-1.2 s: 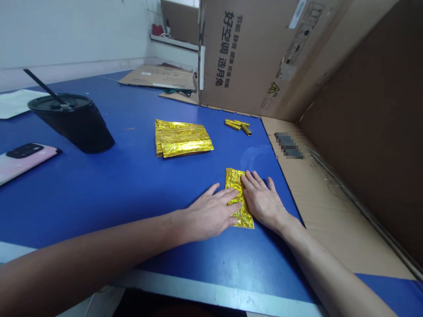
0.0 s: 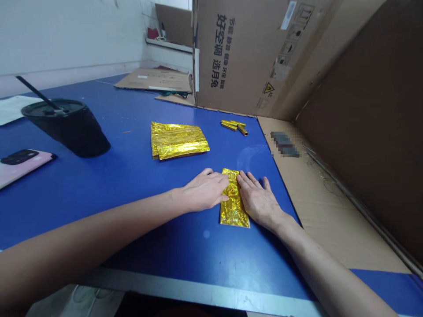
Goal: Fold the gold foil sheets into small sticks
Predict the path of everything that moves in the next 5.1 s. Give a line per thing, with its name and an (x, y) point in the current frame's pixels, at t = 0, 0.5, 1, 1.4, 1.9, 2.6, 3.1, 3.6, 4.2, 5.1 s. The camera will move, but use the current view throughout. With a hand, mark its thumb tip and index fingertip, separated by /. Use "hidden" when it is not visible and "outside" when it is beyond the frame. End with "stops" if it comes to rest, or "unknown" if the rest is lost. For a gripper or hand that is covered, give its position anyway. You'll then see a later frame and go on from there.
gold foil sheet with tan paper backing: (234, 197) (234, 198) (234, 198) (234, 198) (233, 187) (223, 190) (219, 185) stops
left hand: (228, 198)/(225, 188) (227, 208)/(229, 173) (232, 219)/(243, 191) (227, 263)/(236, 210) (225, 285)/(237, 218) (200, 251)/(214, 203) (215, 196)/(208, 177) (226, 222)/(228, 184) (216, 219)/(221, 185) (211, 216)/(210, 179)

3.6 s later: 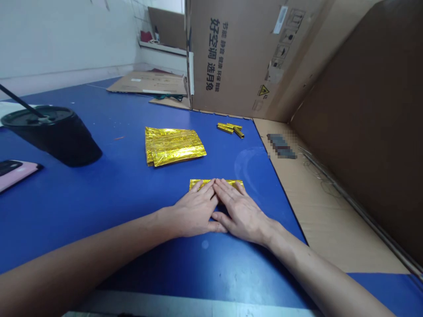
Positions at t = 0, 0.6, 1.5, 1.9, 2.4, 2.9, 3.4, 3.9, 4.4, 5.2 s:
left hand: (225, 230)/(226, 189) (215, 226)/(219, 191) (209, 224)/(207, 184) (210, 224)/(207, 185) (213, 225)/(209, 184) (220, 224)/(209, 183) (258, 218)/(238, 179) unknown
right hand: (214, 215)/(215, 184) (223, 208)/(226, 183) (222, 207)/(227, 182) (206, 212)/(214, 179) (202, 209)/(210, 180) (221, 208)/(228, 181) (228, 212)/(226, 183) (223, 208)/(229, 181) (181, 203)/(199, 176) (223, 207)/(229, 182)

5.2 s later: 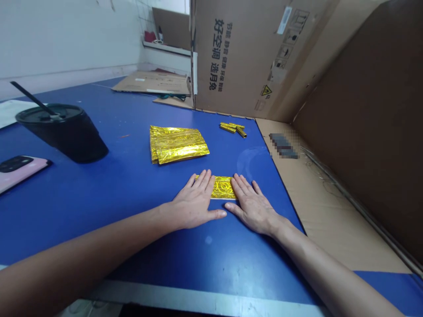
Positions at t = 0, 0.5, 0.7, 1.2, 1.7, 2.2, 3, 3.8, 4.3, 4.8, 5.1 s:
gold foil sheet with tan paper backing: (221, 188) (218, 186) (220, 186) (222, 187) (217, 187) (223, 187) (220, 188) (223, 180) (223, 176) (219, 175) (219, 175)
left hand: (226, 213)/(213, 178) (265, 221)/(250, 180) (242, 216)/(232, 179) (221, 217)/(214, 180) (221, 216)/(215, 180) (219, 215)/(214, 181) (238, 244)/(236, 217) (207, 194)/(219, 195) (217, 200)/(219, 195) (210, 197)/(214, 195) (214, 199)/(216, 192)
right hand: (226, 205)/(232, 180) (229, 208)/(229, 183) (229, 203)/(232, 179) (224, 205)/(232, 177) (213, 204)/(219, 179) (239, 202)/(234, 182) (241, 193)/(232, 187) (242, 178)/(244, 186) (246, 171)/(249, 167) (235, 201)/(236, 189) (238, 194)/(236, 193)

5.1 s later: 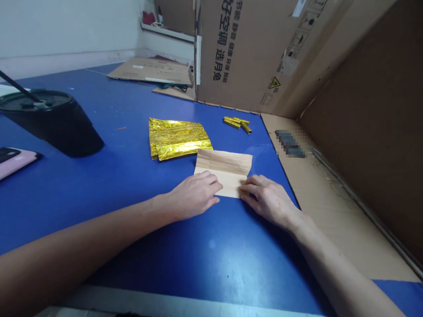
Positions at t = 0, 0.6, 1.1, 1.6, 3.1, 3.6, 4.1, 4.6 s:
left hand: (218, 199)/(219, 192) (213, 186)/(218, 188) (212, 205)/(215, 183) (197, 182)/(197, 184) (197, 180)/(192, 181) stops
right hand: (243, 194)/(240, 193) (250, 196)/(237, 188) (239, 192)/(238, 200) (240, 188)/(242, 194) (238, 193)/(234, 189) (240, 193)/(235, 185) (239, 193)/(232, 187) (239, 191)/(235, 179)

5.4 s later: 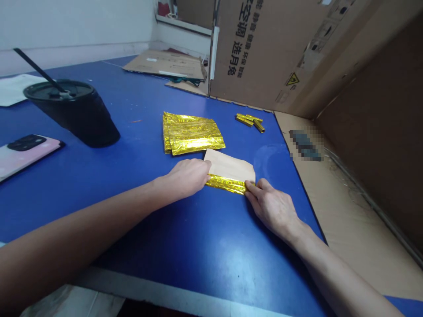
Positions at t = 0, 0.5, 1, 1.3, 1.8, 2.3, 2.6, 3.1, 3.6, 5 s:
gold foil sheet with tan paper backing: (229, 173) (229, 173) (227, 172) (226, 173) (227, 172) (234, 174) (242, 180) stops
left hand: (207, 176)/(203, 174) (212, 185)/(218, 186) (230, 231)/(229, 188) (231, 231)/(226, 190) (231, 228)/(224, 191) (232, 226)/(227, 185) (230, 207)/(225, 172) (240, 189)/(228, 161) (237, 168)/(229, 148) (236, 208)/(234, 175)
right hand: (249, 193)/(246, 188) (249, 193)/(246, 187) (248, 192)/(247, 188) (248, 192)/(247, 187) (223, 218)/(227, 189) (228, 232)/(235, 198) (222, 256)/(227, 209) (212, 272)/(217, 216) (209, 272)/(215, 216) (241, 211)/(229, 205)

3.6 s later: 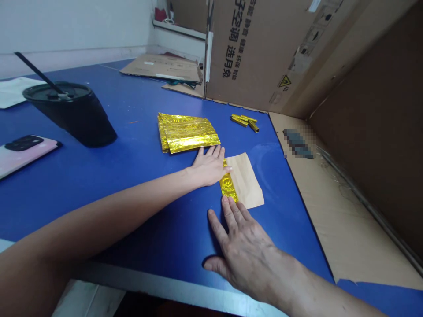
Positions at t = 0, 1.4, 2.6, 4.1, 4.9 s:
gold foil sheet with tan paper backing: (240, 182) (239, 180) (242, 192) (232, 197) (231, 197)
left hand: (232, 167)/(224, 148) (231, 205)/(228, 173) (220, 210)/(226, 200) (228, 197)/(219, 180) (233, 223)/(228, 183)
right hand: (203, 264)/(210, 212) (232, 203)/(222, 199) (226, 179)/(236, 162) (234, 212)/(240, 188) (236, 213)/(236, 184)

